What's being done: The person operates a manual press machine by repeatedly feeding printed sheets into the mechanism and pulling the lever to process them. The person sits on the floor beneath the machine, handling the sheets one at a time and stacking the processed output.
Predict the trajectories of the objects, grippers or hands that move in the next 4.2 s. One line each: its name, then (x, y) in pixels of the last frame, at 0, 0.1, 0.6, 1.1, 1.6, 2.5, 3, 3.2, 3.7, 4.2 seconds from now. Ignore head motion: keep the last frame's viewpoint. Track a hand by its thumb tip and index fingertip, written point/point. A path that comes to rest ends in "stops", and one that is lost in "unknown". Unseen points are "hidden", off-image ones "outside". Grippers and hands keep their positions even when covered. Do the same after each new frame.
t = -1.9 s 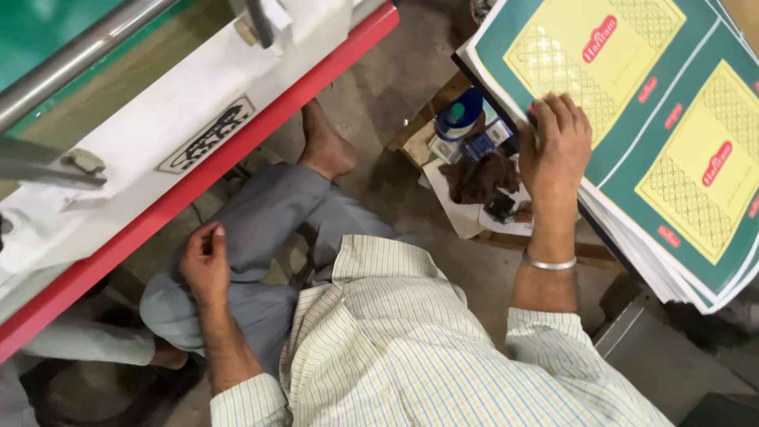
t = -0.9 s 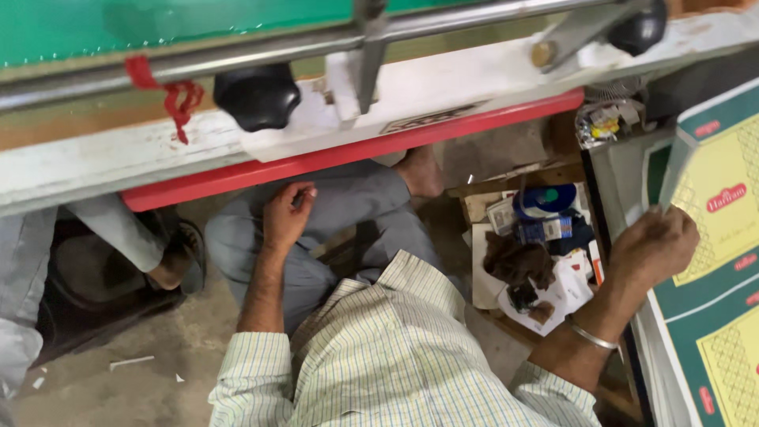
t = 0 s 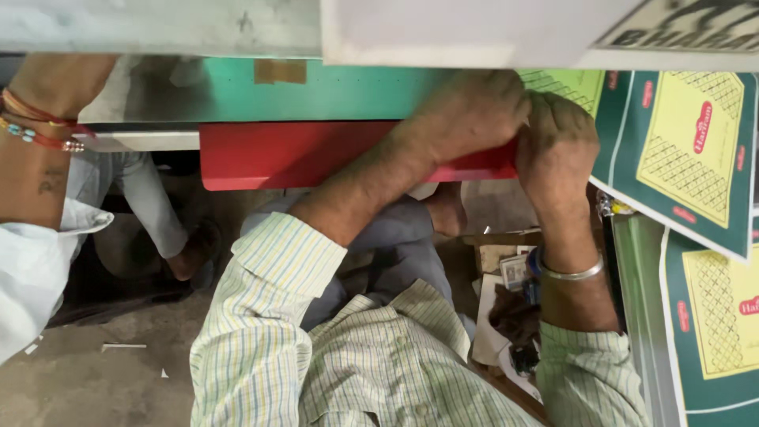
green and yellow printed sheet: (634, 119) (614, 112) hidden hidden hidden hidden hidden hidden hidden hidden
green and yellow printed sheet: (723, 356) (723, 356) (723, 356) (723, 356) (723, 356) (724, 351) outside outside outside (728, 365)
left hand: (509, 106)/(517, 87) (468, 83)/(471, 71) outside (230, 97)/(225, 81) (263, 152)/(256, 133) (358, 205)/(353, 199) (348, 206)/(343, 199) stops
right hand: (538, 125)/(535, 102) (556, 136)/(549, 113) (566, 70)/(568, 60) (540, 99)/(546, 85) (571, 118)/(579, 97) (661, 311)/(673, 305) (693, 312)/(702, 296) (656, 297)/(670, 292) (659, 297)/(672, 288) (662, 301)/(673, 293)

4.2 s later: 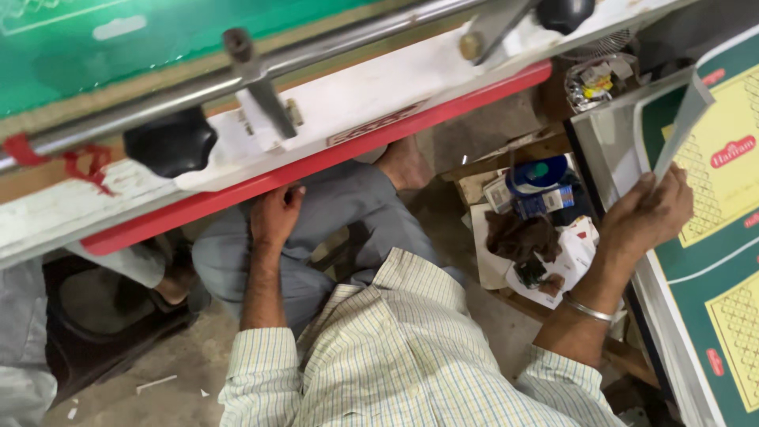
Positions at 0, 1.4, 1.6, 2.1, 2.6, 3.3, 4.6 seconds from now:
green and yellow printed sheet: hidden (726, 248) (726, 248) (726, 248) (726, 248) (758, 250) (725, 252)
left hand: (303, 191)/(296, 185) outside (74, 20)/outside (140, 124)/(111, 103) (258, 249)/(245, 229) (293, 183)/(288, 177) (290, 177)/(285, 172)
right hand: (648, 187)/(658, 175) outside outside (492, 3)/outside (534, 60)/(541, 37) (655, 189)/(668, 177) (653, 185)/(663, 171)

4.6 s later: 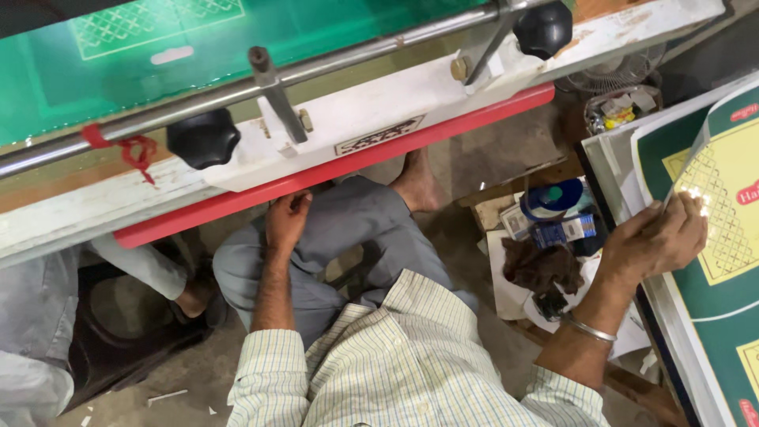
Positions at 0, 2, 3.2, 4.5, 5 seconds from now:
green and yellow printed sheet: hidden (571, 244) (571, 244) hidden (631, 263)
right hand: (659, 213)/(669, 199) (457, 69)/(456, 57) (501, 122)/(509, 107) unknown

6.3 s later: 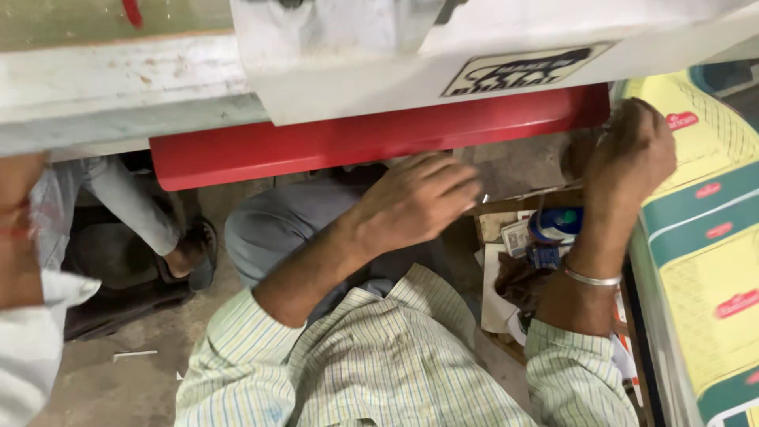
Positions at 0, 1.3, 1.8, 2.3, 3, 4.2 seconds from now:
green and yellow printed sheet: hidden (624, 304) (624, 304) (624, 304) (652, 313) (684, 321)

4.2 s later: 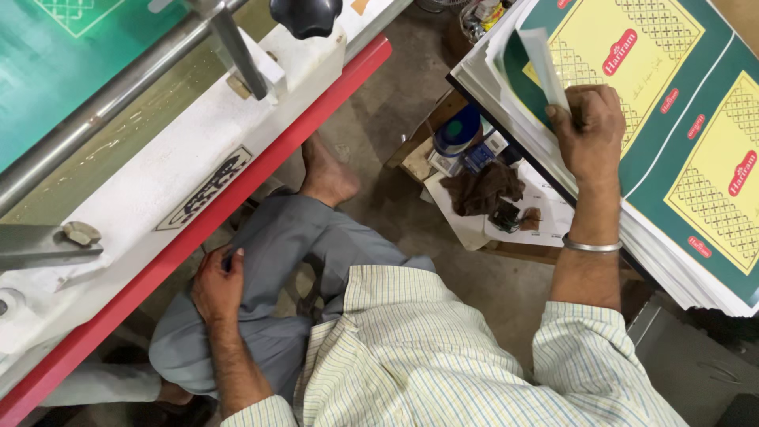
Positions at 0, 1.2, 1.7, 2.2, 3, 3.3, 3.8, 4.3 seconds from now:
green and yellow printed sheet: (683, 114) (564, 49) outside hidden hidden hidden hidden hidden
green and yellow printed sheet: hidden (586, 160) (586, 160) (586, 160) (586, 160) (586, 160) (684, 120) (710, 118)
left hand: (240, 253)/(229, 246) (326, 237)/(316, 214) (144, 77)/(138, 70) outside (6, 315)/outside (245, 330)/(232, 323) (235, 252)/(227, 248) (234, 255)/(227, 252)
right hand: (553, 115)/(569, 111) (464, 22)/(448, 4) (325, 41)/(314, 39) outside (328, 24)/(318, 3) (418, 104)/(428, 66) (547, 122)/(564, 97) (560, 101)/(567, 84)

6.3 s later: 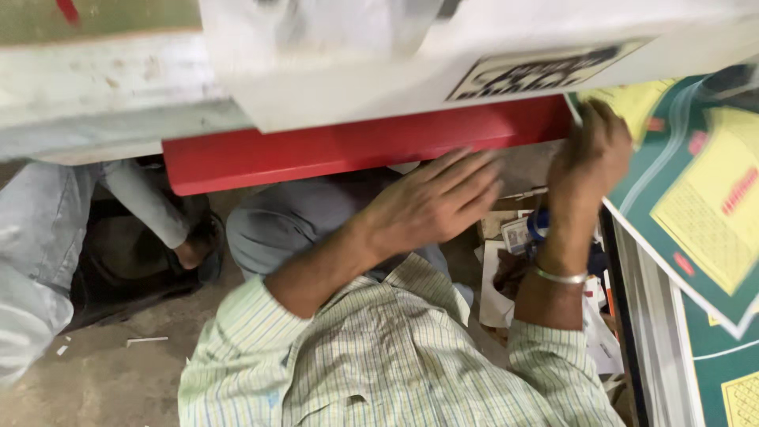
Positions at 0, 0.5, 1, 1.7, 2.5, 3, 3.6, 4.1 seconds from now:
green and yellow printed sheet: (678, 154) (551, 79) hidden hidden hidden hidden hidden hidden
green and yellow printed sheet: (728, 362) (728, 362) (728, 362) (728, 362) (728, 362) outside outside (747, 388)
left hand: (463, 200)/(481, 185) (349, 17)/(346, 16) outside (241, 100)/(228, 82) (318, 228)/(315, 221) (316, 193)/(313, 188) (320, 194)/(316, 189) (327, 193)/(322, 187)
right hand: (581, 138)/(583, 114) (555, 128)/(542, 106) (486, 19)/(491, 14) (534, 67)/(542, 44) (626, 227)/(671, 214) (670, 263)/(673, 251) (650, 259)/(666, 265) (755, 288)/(756, 278)

